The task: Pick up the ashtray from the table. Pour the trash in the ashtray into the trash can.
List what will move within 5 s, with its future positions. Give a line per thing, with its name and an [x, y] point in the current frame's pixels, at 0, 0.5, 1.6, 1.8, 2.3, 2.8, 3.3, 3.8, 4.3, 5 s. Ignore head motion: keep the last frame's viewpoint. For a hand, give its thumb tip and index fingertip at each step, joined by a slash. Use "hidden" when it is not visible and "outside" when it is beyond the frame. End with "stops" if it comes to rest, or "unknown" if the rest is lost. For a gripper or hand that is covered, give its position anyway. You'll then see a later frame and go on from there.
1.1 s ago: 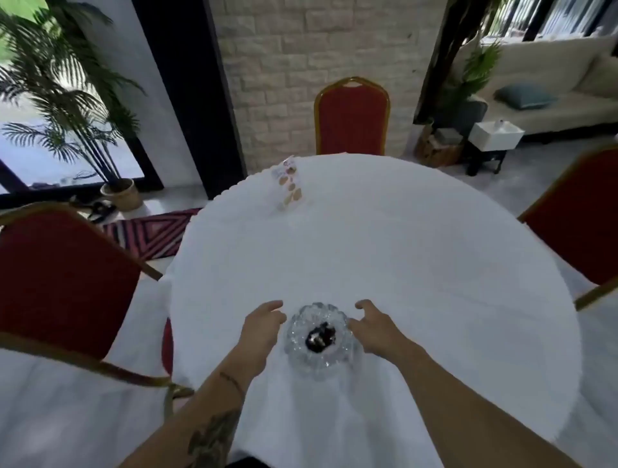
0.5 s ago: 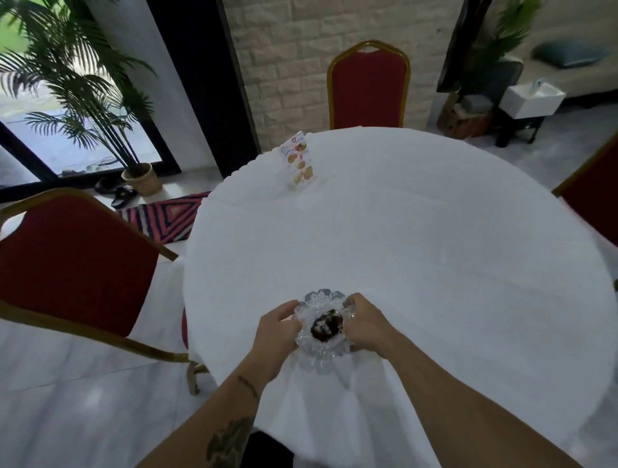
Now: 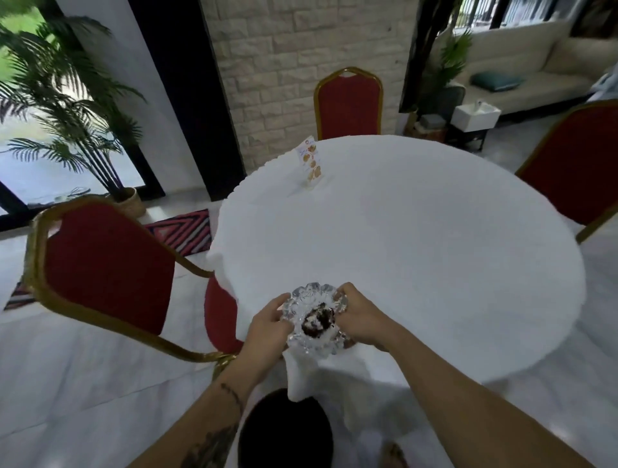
clear glass ashtray: [316, 319] [217, 427] [269, 428] [274, 428] [277, 423] [276, 430] [274, 436] [272, 434] stops
left hand: [288, 333]/[299, 301] [196, 430]/[204, 401] [252, 430]/[260, 404] [265, 431]/[265, 406] [261, 426]/[266, 412] [261, 435]/[266, 426] [260, 439]/[270, 419] [254, 437]/[269, 421] [251, 432]/[266, 418] [255, 432]/[261, 414]
right hand: [344, 318]/[335, 304] [250, 427]/[249, 402] [287, 428]/[283, 399] [291, 423]/[282, 407] [298, 424]/[289, 413] [295, 434]/[283, 416] [288, 442]/[280, 424] [288, 440]/[275, 424] [286, 437]/[271, 423] [288, 432]/[282, 417]

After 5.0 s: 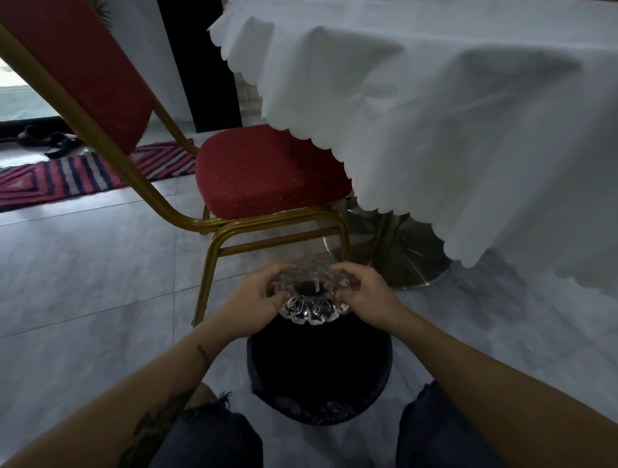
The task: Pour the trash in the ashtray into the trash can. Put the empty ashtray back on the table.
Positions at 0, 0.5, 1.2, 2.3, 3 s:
clear glass ashtray: [313, 292] [308, 303] [294, 292] outside outside
left hand: [288, 292]/[297, 267] [281, 287]/[290, 272] [259, 276]/[270, 255] outside outside
right hand: [338, 296]/[328, 276] [331, 295]/[325, 269] [320, 283]/[313, 256] outside outside

